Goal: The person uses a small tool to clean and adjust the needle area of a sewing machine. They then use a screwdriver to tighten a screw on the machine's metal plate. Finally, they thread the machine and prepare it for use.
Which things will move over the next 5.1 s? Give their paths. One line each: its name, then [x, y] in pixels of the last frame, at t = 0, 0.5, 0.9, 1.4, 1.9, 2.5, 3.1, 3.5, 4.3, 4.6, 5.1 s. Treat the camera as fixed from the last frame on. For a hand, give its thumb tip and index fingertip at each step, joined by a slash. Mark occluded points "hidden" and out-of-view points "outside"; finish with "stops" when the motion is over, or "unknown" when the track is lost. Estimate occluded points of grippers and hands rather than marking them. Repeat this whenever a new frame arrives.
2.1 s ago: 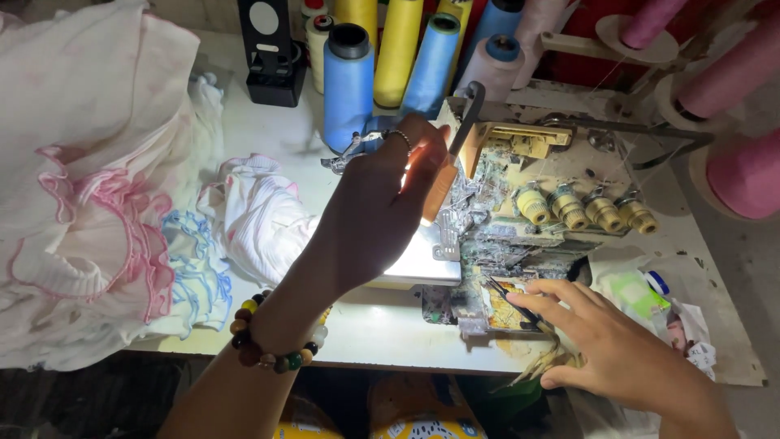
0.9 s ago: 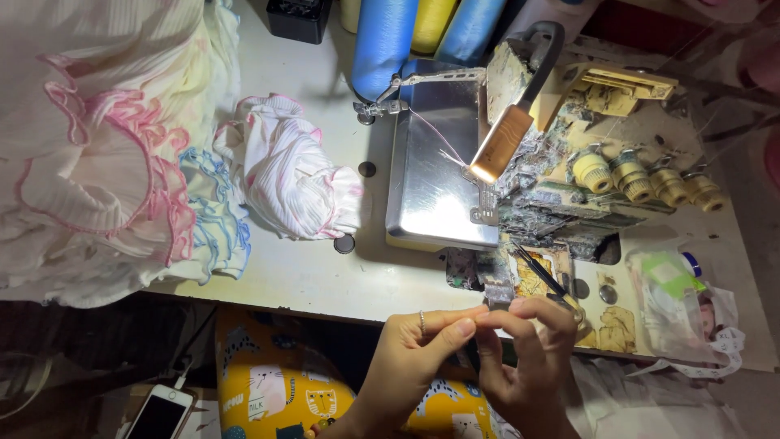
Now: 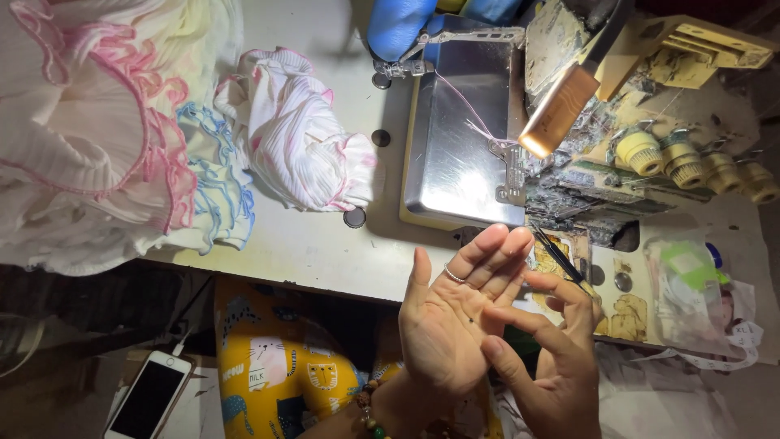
small screwdriver with amber handle: hidden hidden hidden hidden hidden [453, 350] [483, 308] [430, 307] [419, 303] [421, 306] [417, 309]
tiny metal screw: [470, 320] [452, 326] [449, 325] [446, 324] [443, 324] [421, 306] [398, 287] [385, 282] [361, 274] [350, 279] [346, 285]
left hand: [418, 247]/[502, 232] [403, 259]/[468, 269] [413, 260]/[445, 298] [423, 253]/[484, 257] [403, 253]/[473, 246] [364, 248]/[434, 245] [380, 292]/[388, 290] [357, 289]/[359, 287] [326, 276]/[337, 273] [334, 280]/[339, 275] [326, 281]/[331, 283]
right hand: [488, 339]/[490, 313] [715, 310]/[722, 306] outside [737, 345]/[746, 342] unknown

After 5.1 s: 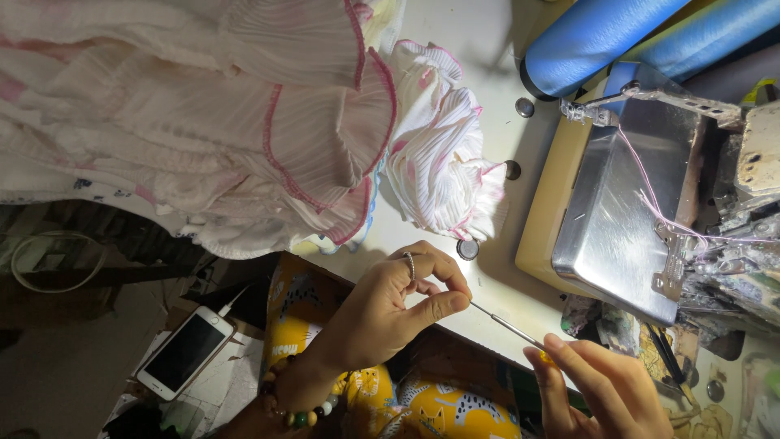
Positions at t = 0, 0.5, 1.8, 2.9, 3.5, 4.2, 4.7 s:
small screwdriver with amber handle: [539, 349] [541, 356] [514, 349] [579, 376] [701, 421] [629, 352] [599, 336]
tiny metal screw: [472, 302] [475, 311] hidden [518, 304] hidden hidden [582, 265]
left hand: [466, 297]/[464, 298] [469, 311]/[472, 307] [495, 325]/[489, 315] [519, 315]/[526, 308] [727, 346]/[715, 346] [708, 325]/[698, 311] [654, 316]/[645, 275]
right hand: [538, 351]/[553, 338] [529, 349]/[548, 340] [520, 358]/[502, 340] [558, 367]/[580, 361] [669, 408]/[712, 415] [610, 350]/[644, 350] [582, 335]/[607, 327]

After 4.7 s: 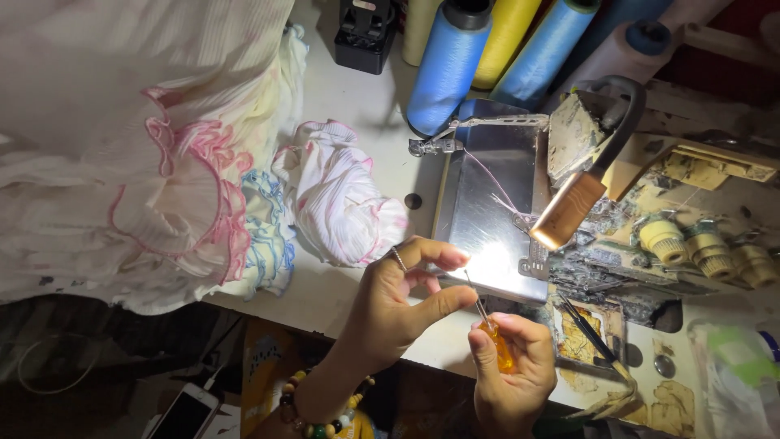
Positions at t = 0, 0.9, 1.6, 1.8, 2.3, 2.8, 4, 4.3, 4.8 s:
small screwdriver with amber handle: [492, 330] [631, 366] [616, 361] [620, 359] [625, 359] [617, 359] [622, 364] stops
tiny metal screw: [466, 271] [633, 305] [618, 306] [617, 304] [622, 306] hidden [635, 318] stops
left hand: [473, 296]/[464, 265] [553, 229]/[539, 197] [549, 229]/[532, 201] [555, 228]/[540, 211] [528, 228]/[541, 194] [546, 217]/[549, 207] [525, 232]/[539, 185] [532, 231]/[538, 186] [536, 236]/[533, 189]
right hand: [477, 332]/[498, 321] [614, 361]/[641, 363] [602, 360]/[627, 362] [603, 358]/[628, 360] [608, 356]/[632, 358] [601, 357]/[627, 357] [607, 362]/[638, 366] stops

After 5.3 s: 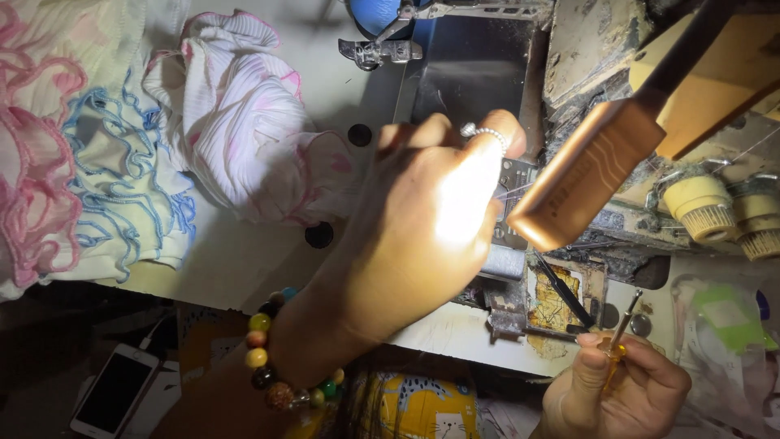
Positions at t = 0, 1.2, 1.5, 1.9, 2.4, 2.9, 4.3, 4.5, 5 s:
small screwdriver with amber handle: [613, 348] [614, 354] [611, 350] [618, 328] [627, 297] [609, 290] [637, 282] [636, 279] [643, 285]
tiny metal screw: [639, 293] [639, 299] [634, 297] [626, 257] [607, 200] [584, 206] [574, 183] hidden hidden
left hand: [480, 202]/[510, 158] [545, 194]/[536, 111] [553, 198]/[532, 113] [558, 191]/[534, 136] [556, 180]/[529, 137] [552, 158]/[543, 173] [530, 167]/[559, 115] [536, 161]/[569, 106] [534, 162]/[562, 117]
right hand: [595, 344]/[631, 346] [595, 350]/[630, 353] [591, 348]/[627, 351] [597, 325]/[635, 330] [606, 290]/[647, 290] [592, 287]/[627, 285] [610, 266]/[647, 267] [613, 265]/[650, 264] [618, 273]/[653, 257]

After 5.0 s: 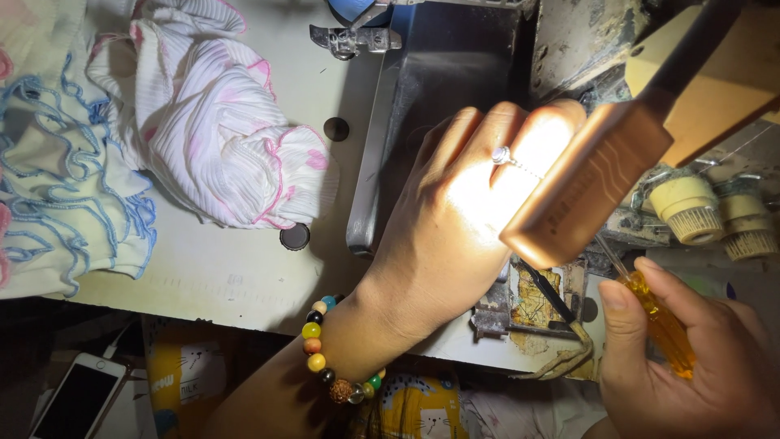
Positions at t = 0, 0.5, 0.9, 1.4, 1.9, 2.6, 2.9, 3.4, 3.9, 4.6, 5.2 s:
small screwdriver with amber handle: [639, 290] [642, 291] [645, 292] [650, 296] [650, 290] [652, 293] [651, 297] [653, 296] [636, 285] [642, 287] [624, 295]
left hand: [536, 167]/[569, 120] [534, 164]/[567, 123] [539, 162]/[569, 123] [540, 158]/[569, 122] [545, 159]/[571, 117] [602, 181]/[593, 120] [609, 186]/[604, 142] [607, 186]/[605, 139] [586, 185]/[588, 125] [576, 187]/[583, 130] [554, 197]/[542, 143]
right hand: [613, 277]/[648, 261] [616, 274]/[648, 264] [618, 272]/[649, 263] [617, 274]/[654, 261] [634, 264]/[651, 263] [618, 296]/[675, 287] [628, 301]/[668, 301] [635, 295]/[670, 293] [622, 288]/[653, 277] [624, 286]/[653, 294] [608, 288]/[637, 298]

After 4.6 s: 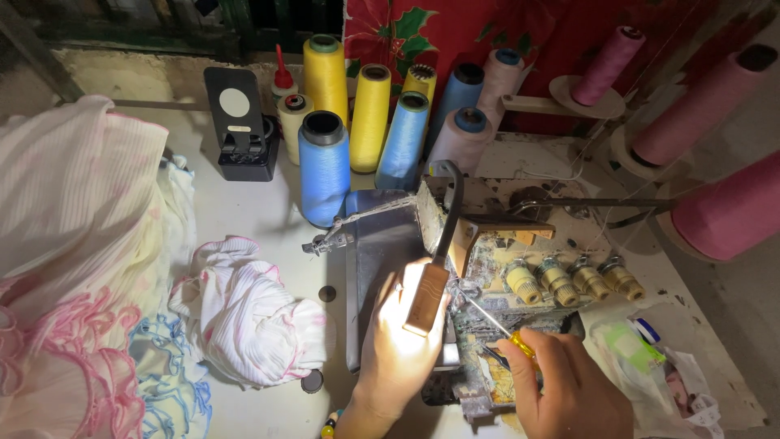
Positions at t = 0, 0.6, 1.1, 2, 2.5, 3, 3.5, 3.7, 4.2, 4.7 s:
small screwdriver with amber handle: [513, 338] [507, 346] [507, 339] [509, 342] [512, 338] [509, 337] [507, 338] [504, 340] [496, 327] [491, 324]
left hand: [442, 292]/[433, 264] [444, 299]/[429, 271] [443, 298]/[430, 267] [432, 304]/[428, 275] [428, 302]/[428, 273] [431, 310]/[421, 277] [430, 309]/[422, 279] [432, 308]/[422, 277] [432, 310]/[421, 275] [426, 309]/[419, 289]
right hand: [503, 340]/[521, 340] [497, 345]/[515, 346] [499, 334]/[521, 335] [501, 342]/[521, 349] [500, 334]/[523, 336] [501, 328]/[520, 335] [496, 332]/[514, 332] [495, 331]/[508, 330] [497, 338]/[500, 324] [498, 344]/[497, 326]

